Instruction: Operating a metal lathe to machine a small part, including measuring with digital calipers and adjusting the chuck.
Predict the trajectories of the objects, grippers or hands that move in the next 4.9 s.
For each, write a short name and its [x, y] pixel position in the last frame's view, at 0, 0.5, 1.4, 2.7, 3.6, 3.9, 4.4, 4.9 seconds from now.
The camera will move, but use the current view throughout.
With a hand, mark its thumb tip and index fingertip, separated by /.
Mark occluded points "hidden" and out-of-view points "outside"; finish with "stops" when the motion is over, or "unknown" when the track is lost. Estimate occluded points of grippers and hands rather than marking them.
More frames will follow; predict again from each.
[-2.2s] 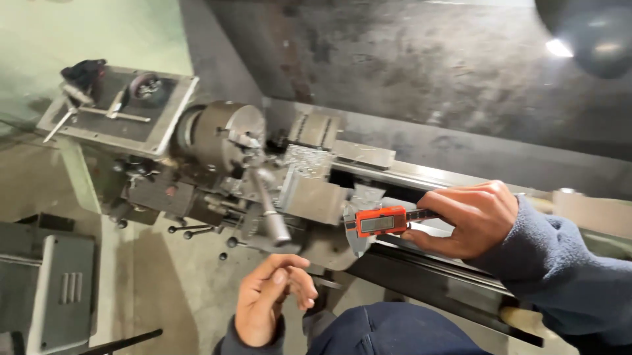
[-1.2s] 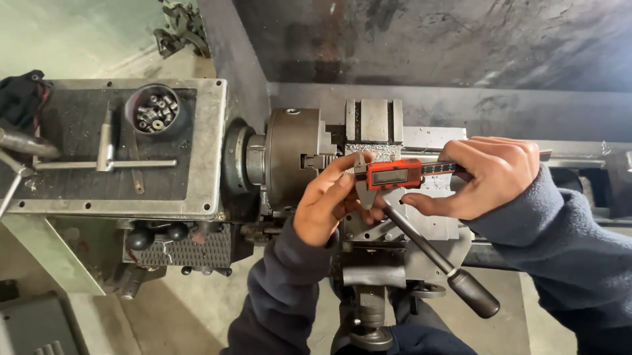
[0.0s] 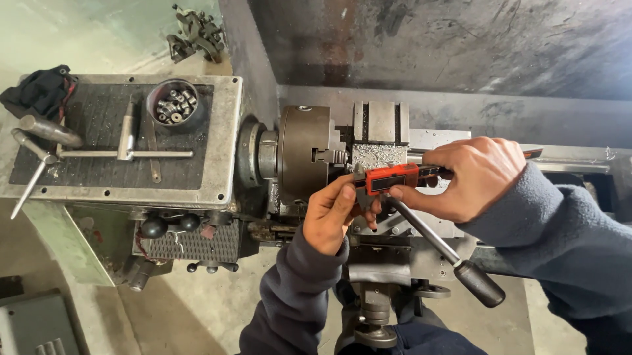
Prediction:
orange digital calipers: [391, 178] [383, 176] [368, 121] [364, 123] stops
round metal lathe chuck: [309, 155] [309, 155] [301, 132] [304, 115] stops
left hand: [347, 187]/[373, 178] [339, 181]/[366, 173] [313, 115]/[304, 98] [317, 103]/[308, 84] stops
right hand: [391, 195]/[429, 171] [392, 202]/[430, 169] [372, 136]/[406, 128] [383, 128]/[388, 120] [380, 133]/[391, 124] stops

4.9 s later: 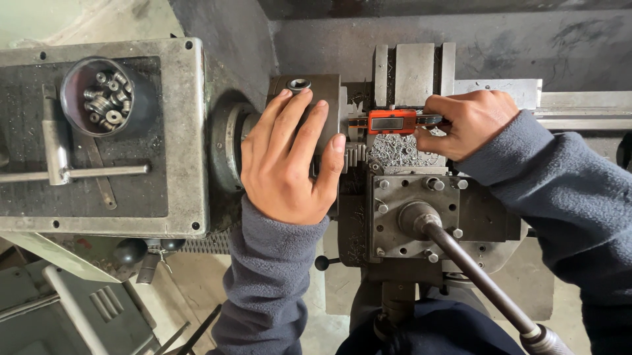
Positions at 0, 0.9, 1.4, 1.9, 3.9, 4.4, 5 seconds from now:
orange digital calipers: [392, 122] [391, 118] [391, 117] [386, 100] hidden hidden hidden
left hand: [335, 136]/[320, 105] [334, 134]/[320, 104] [333, 135]/[318, 104] [330, 136]/[314, 108] [499, 245]/[479, 221] [509, 236]/[482, 208] [515, 234]/[479, 205]
right hand: [417, 132]/[432, 116] [420, 130]/[430, 117] [419, 129]/[428, 114] [418, 112]/[425, 95] outside [517, 225]/[490, 185] [516, 226]/[490, 191]

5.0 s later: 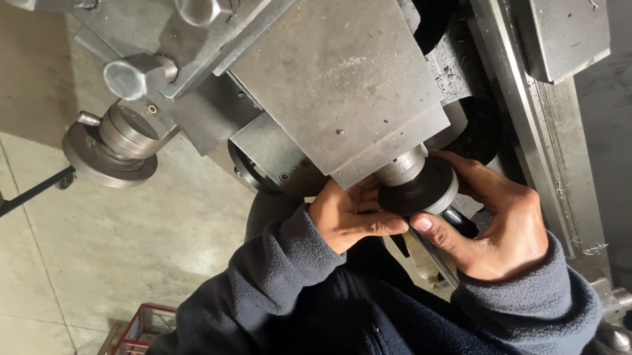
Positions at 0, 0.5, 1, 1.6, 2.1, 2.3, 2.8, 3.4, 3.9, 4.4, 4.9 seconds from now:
black compound slide handwheel: [420, 187] [419, 187] [418, 187] [418, 188] [417, 189] [417, 189] [415, 191] [413, 192] [413, 191] [413, 195] [422, 162]
left hand: [400, 228]/[400, 167] [405, 229]/[406, 172] [406, 225]/[406, 171] [409, 225]/[406, 173] [411, 224]/[408, 171] [411, 224]/[409, 173] [411, 224]/[406, 168] [415, 223]/[410, 176] [418, 223]/[410, 178] [418, 221]/[411, 176] [349, 250]/[351, 221]
right hand: [414, 220]/[435, 155] [419, 218]/[434, 156] [421, 217]/[435, 155] [426, 216]/[433, 154] [429, 211]/[430, 155] [430, 211]/[430, 156] [431, 208]/[427, 157] [433, 205]/[425, 154] [438, 201]/[426, 157] [438, 200]/[423, 161] [491, 171]/[475, 134]

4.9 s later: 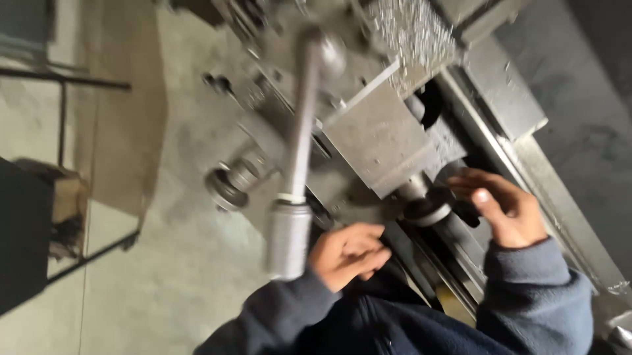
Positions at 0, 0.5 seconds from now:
left hand: [381, 257]/[379, 240] [200, 146]/[200, 142]
right hand: [469, 197]/[458, 177] outside

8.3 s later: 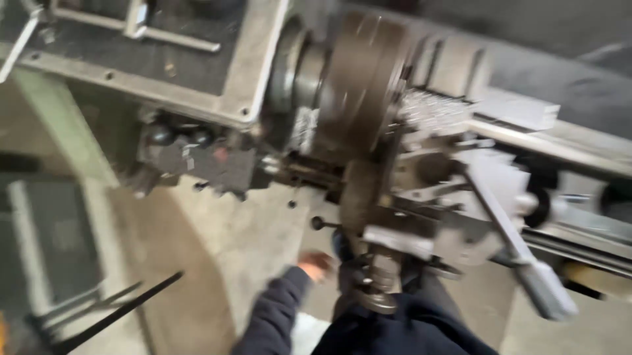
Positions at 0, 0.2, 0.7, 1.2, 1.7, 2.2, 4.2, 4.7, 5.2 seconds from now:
round metal lathe chuck: [363, 87] [363, 87] [363, 87] [363, 87] [363, 87] [363, 87] [389, 75] [378, 84] [378, 89]
black compound slide handwheel: [538, 205] [502, 199] [514, 197] [530, 218] [546, 216] [575, 212] [580, 75] hidden hidden
thin control lever with ball knob: [292, 204] [275, 214] [277, 221] [302, 247] [302, 247] [302, 247] hidden hidden hidden
left hand: [318, 255]/[309, 243] [290, 220]/[277, 204] [289, 230]/[278, 218] [307, 317]/[304, 309] [340, 328]/[340, 320] [342, 329]/[339, 323] [416, 90]/[400, 46] [410, 106]/[395, 64] [415, 119]/[399, 67]

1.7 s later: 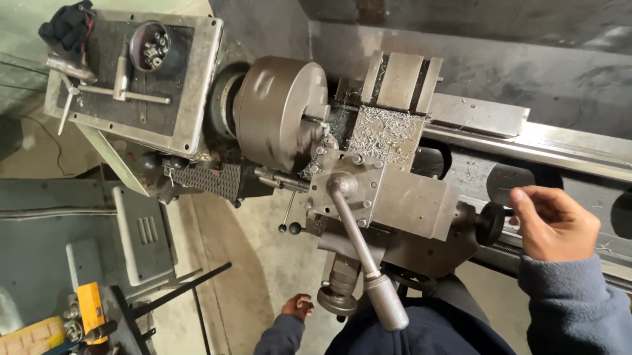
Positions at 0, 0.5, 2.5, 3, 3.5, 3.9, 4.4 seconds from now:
orange digital calipers: hidden hidden hidden hidden [424, 125] [400, 121] [373, 109]
round metal lathe chuck: [282, 113] [282, 113] [307, 86] [305, 98] [303, 104] [298, 106] [295, 107]
black compound slide handwheel: [490, 224] [509, 222] [406, 86] hidden hidden hidden hidden
left hand: [309, 303]/[312, 297] [312, 304]/[312, 299] [312, 92]/[296, 56] [310, 106]/[296, 71] [311, 118]/[294, 73] [307, 115]/[290, 74] [306, 118]/[290, 77]
right hand: [515, 194]/[517, 195] [564, 203]/[553, 228] unknown

